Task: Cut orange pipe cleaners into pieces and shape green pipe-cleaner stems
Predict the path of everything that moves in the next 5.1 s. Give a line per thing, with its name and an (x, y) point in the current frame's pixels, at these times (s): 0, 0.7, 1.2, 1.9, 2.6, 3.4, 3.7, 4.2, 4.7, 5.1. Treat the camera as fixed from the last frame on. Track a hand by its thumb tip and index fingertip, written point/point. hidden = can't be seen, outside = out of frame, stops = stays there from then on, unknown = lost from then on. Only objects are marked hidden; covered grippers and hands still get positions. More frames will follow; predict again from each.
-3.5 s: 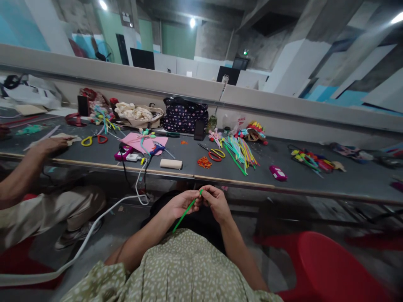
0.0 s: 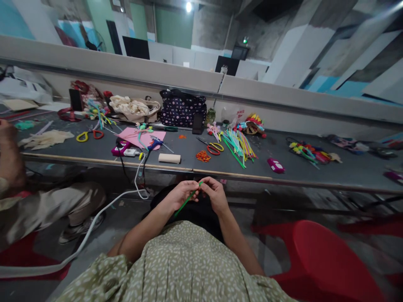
green pipe cleaner: (188, 199) (199, 182) (188, 201) (188, 199) (187, 200) (200, 180) (199, 180) (198, 181) (188, 197) (187, 201)

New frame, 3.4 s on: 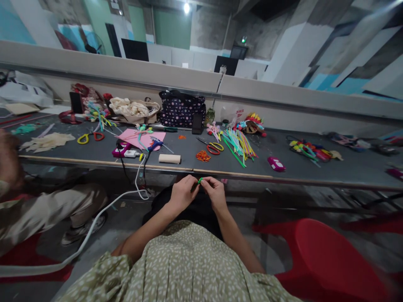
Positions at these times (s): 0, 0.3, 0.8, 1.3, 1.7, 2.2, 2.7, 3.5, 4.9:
green pipe cleaner: (200, 180) (199, 180) (198, 181) (188, 197) (188, 201) (194, 198) (198, 196) (200, 189) (201, 181)
left hand: (199, 186)/(199, 187) (197, 185)/(198, 188) (197, 186)/(199, 188) (199, 184)/(198, 188) (199, 184)/(197, 186) (199, 183)/(197, 184) (195, 181)/(192, 185) (192, 178)/(191, 183) (194, 191)/(197, 194)
right hand: (202, 181)/(200, 181) (201, 181)/(198, 181) (200, 182)/(197, 181) (200, 182)/(198, 182) (200, 181)/(199, 182) (200, 180)/(199, 183) (196, 183)/(195, 186) (199, 183)/(198, 180) (197, 186)/(199, 193)

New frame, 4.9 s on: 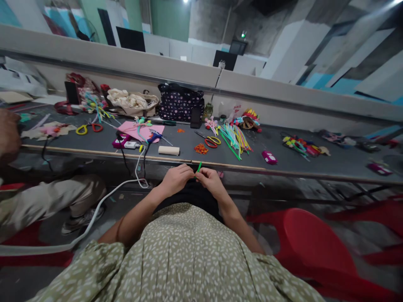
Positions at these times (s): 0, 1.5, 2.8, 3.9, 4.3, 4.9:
green pipe cleaner: (199, 169) (198, 171) (197, 173) (196, 177) (198, 174) (195, 178)
left hand: (193, 178)/(196, 180) (192, 180)/(191, 185) (190, 181)/(189, 186) (195, 177)/(191, 183) stops

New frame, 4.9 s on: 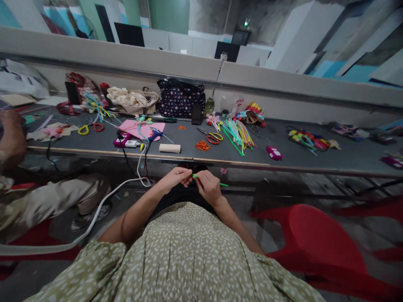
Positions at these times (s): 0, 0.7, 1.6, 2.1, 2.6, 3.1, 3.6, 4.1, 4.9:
right hand: (196, 179)/(193, 179) (195, 178)/(196, 182) (195, 176)/(194, 178) (196, 176)/(196, 179) (196, 178)/(193, 180) (196, 177)/(195, 179) (198, 175)/(197, 176) (197, 177)/(198, 179) (201, 166)/(199, 166)

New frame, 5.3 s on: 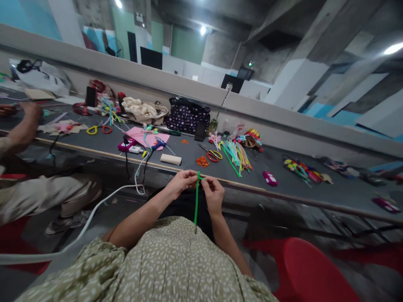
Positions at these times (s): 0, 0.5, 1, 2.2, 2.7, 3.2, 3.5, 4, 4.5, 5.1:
green pipe cleaner: (197, 198) (200, 193) (203, 188) (200, 185) (199, 186) (198, 187) (197, 189) (195, 191) (198, 188) (198, 187)
left hand: (199, 178)/(199, 176) (199, 175)/(198, 177) (199, 176)/(198, 177) (198, 182)/(194, 188) (197, 185)/(195, 189) (198, 184)/(193, 193) (198, 187)/(194, 193) (197, 186)/(192, 192) (199, 189)/(194, 193) (198, 184)/(194, 193)
right hand: (204, 180)/(203, 181) (205, 182)/(203, 182) (202, 182)/(200, 183) (202, 187)/(200, 188) (200, 189)/(199, 190) (200, 190)/(198, 191) (199, 190)/(198, 192) (198, 192)/(196, 190) (200, 191)/(198, 192) (201, 191)/(199, 192)

